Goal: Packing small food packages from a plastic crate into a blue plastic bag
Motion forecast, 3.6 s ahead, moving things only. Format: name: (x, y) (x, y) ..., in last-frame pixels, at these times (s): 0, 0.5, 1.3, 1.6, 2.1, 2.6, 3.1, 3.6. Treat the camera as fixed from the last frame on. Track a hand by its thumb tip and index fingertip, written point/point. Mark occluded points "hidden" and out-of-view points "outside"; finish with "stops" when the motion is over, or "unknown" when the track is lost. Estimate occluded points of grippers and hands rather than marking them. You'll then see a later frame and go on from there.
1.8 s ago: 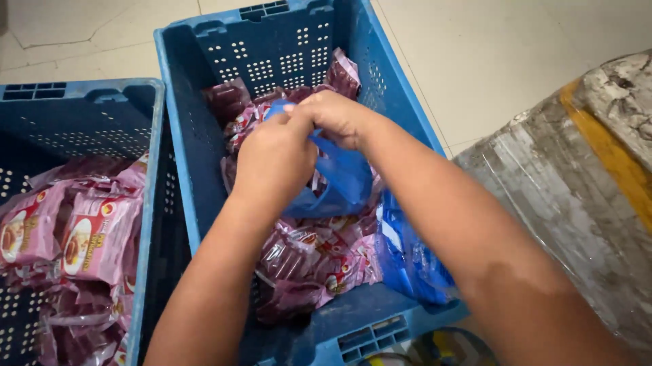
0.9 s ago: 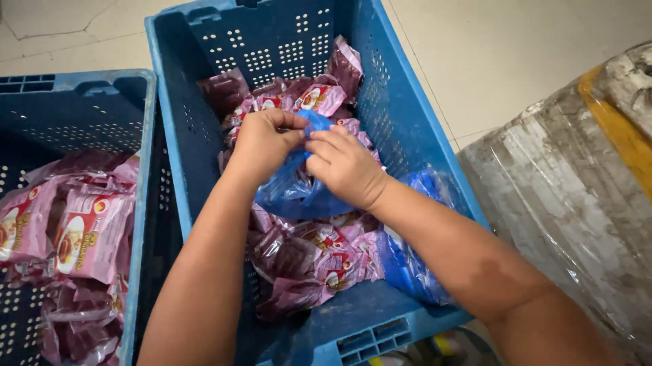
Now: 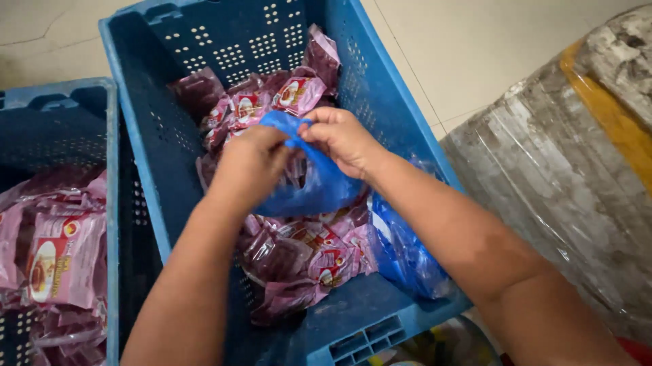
filled blue plastic bag: (311, 173) (311, 157) (317, 169) (312, 172) (304, 173) stops
left hand: (288, 151)/(288, 143) (310, 175)/(303, 170) (297, 136)/(292, 131) (300, 143)/(301, 139) (289, 144)/(282, 138) (289, 147)/(290, 148) (287, 145)/(292, 138) (285, 154)/(293, 147)
right hand: (299, 139)/(298, 129) (298, 103)/(294, 102) (318, 127)/(311, 121) (306, 129)/(297, 115) (295, 146)/(295, 141) stops

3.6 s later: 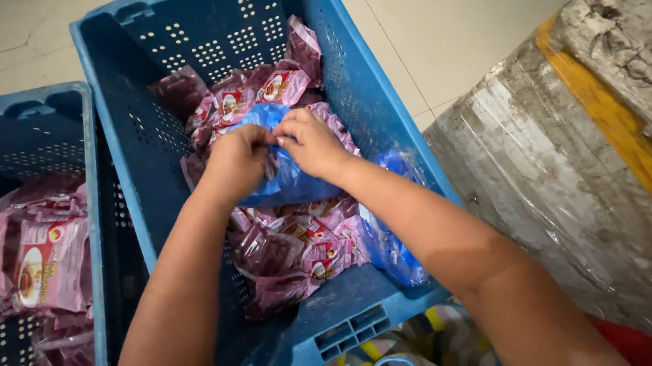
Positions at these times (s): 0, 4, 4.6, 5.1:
filled blue plastic bag: (285, 168) outside hidden hidden
right hand: (278, 140)/(273, 137) outside (460, 215)/(445, 219) (443, 212)/(445, 216)

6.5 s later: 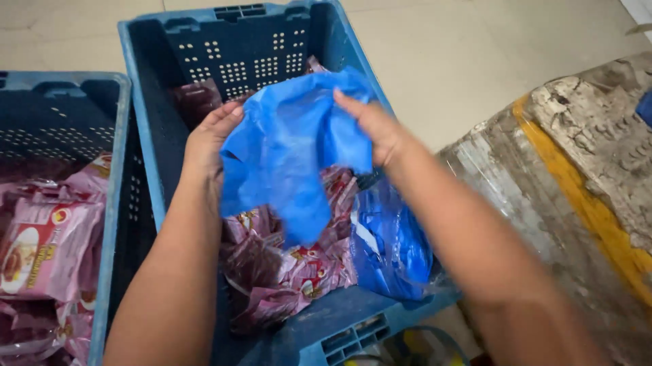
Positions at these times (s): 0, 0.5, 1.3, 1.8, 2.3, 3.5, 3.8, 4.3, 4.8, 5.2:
thin blue plastic bag: (295, 147) (290, 155) (311, 140) (298, 168) (289, 167) (270, 165) (319, 150) (371, 123) (379, 159) (378, 160)
stack of pink sausage packets: hidden hidden hidden hidden hidden hidden hidden (284, 182) (285, 178) (371, 104)
left hand: (244, 111)/(236, 107) (186, 106)/(252, 120) (285, 143)/(296, 151) (282, 145)/(279, 154) (280, 142)/(271, 156) (242, 122)/(239, 132) (214, 164)/(223, 145) (275, 146)/(262, 145) (262, 181)/(259, 169) (328, 127)/(337, 105)
right hand: (326, 95)/(321, 101) (328, 139)/(328, 130) (334, 119)/(334, 114) (316, 140)/(317, 118) (298, 159)/(297, 154) (292, 160)/(301, 167) (390, 120)/(396, 122) (396, 94)/(391, 106) (361, 103)/(357, 93) (391, 87)/(344, 97)

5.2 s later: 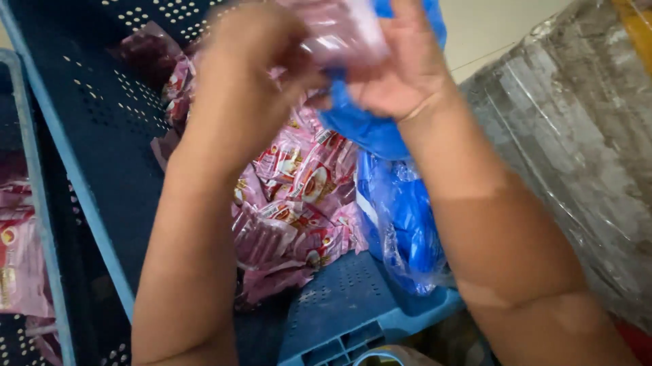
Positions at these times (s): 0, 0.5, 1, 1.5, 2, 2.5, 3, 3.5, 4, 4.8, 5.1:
thin blue plastic bag: (367, 117) (381, 111) (392, 91) (413, 45) (419, 46) (410, 59) (403, 80) (409, 31) (409, 29) (407, 22) (392, 97)
stack of pink sausage packets: (331, 30) (324, 31) (332, 32) (331, 41) (330, 41) (329, 33) (334, 23) (327, 13) (327, 17) (327, 58) (352, 17)
pink sausage packet: (210, 75) (209, 74) (193, 64) (344, 9) (310, 23) (314, 29) (326, 23) (315, 17) (311, 24) hidden hidden
pink sausage packet: hidden hidden hidden hidden hidden hidden hidden (281, 122) (144, 4) (313, 58) (345, 11)
left hand: (286, 76)/(287, 39) (225, 123)/(212, 77) (179, 81)/(170, 55) (363, 105)/(339, 40) outside outside/(266, 4) (279, 106)/(273, 92) (282, 125)/(272, 117) outside outside outside/(232, 21)
right hand: outside/(302, 19) (346, 14)/outside outside outside outside outside outside outside outside (340, 2)/(303, 19) outside

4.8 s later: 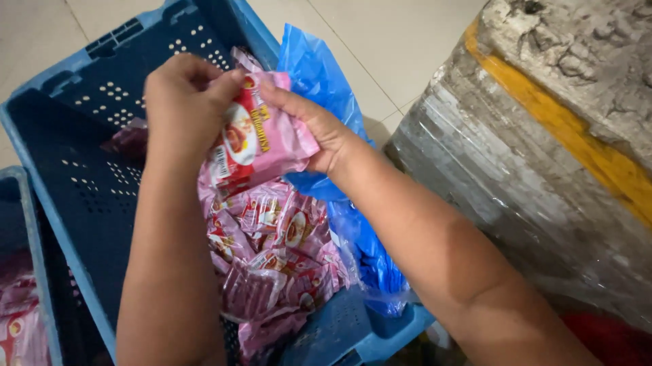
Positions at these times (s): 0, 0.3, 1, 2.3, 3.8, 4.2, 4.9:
thin blue plastic bag: (324, 91) (327, 149) (332, 133) (328, 160) (244, 77) (215, 129) (133, 203)
stack of pink sausage packets: (260, 132) (271, 102) (267, 96) (282, 102) (118, 140) (160, 153) (188, 168)
pink sausage packet: (257, 130) (273, 93) (265, 89) hidden hidden hidden hidden
left hand: (238, 72)/(221, 86) (180, 98)/(190, 112) (270, 215)/(257, 216) (174, 125)/(181, 139) (130, 148)/(146, 96) (170, 128)/(211, 79) (209, 74)/(187, 65)
right hand: (263, 90)/(244, 103) (287, 75)/(269, 72) (286, 63)/(268, 68) (312, 57)/(271, 61) outside outside (131, 365)/outside

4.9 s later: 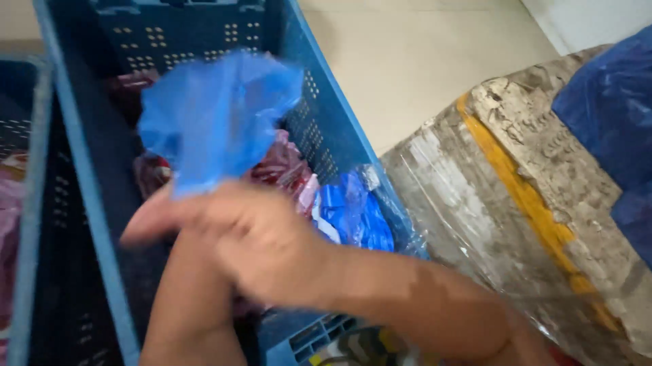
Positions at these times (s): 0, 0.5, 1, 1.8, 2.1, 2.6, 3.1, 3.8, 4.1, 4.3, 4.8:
thin blue plastic bag: (219, 117) (236, 178) (245, 188) (247, 216) (233, 220) (207, 197) stops
stack of pink sausage packets: (224, 122) (230, 175) (237, 183) hidden hidden (219, 199) stops
pink sausage packet: hidden hidden hidden hidden hidden hidden (254, 143) (256, 143) (266, 127) (272, 132) (324, 147)
left hand: (260, 60)/(246, 46) (245, 167)/(220, 152) (247, 193)/(231, 166) (228, 187)/(230, 175) (232, 192)/(229, 180) (279, 145)/(279, 147) (272, 151)/(268, 140) (264, 145)/(260, 138) (267, 136)/(258, 123) (266, 125)/(269, 111) (341, 101)/(339, 78)
right hand: (204, 236)/(147, 243) (315, 201)/(282, 186) (264, 234)/(255, 223) (257, 302)/(264, 277) (248, 232)/(233, 198) (282, 231)/(270, 205) (277, 249)/(279, 235) (266, 214)/(262, 203) (293, 176)/(295, 160) (315, 157)/(337, 127) (345, 132)/(321, 127)

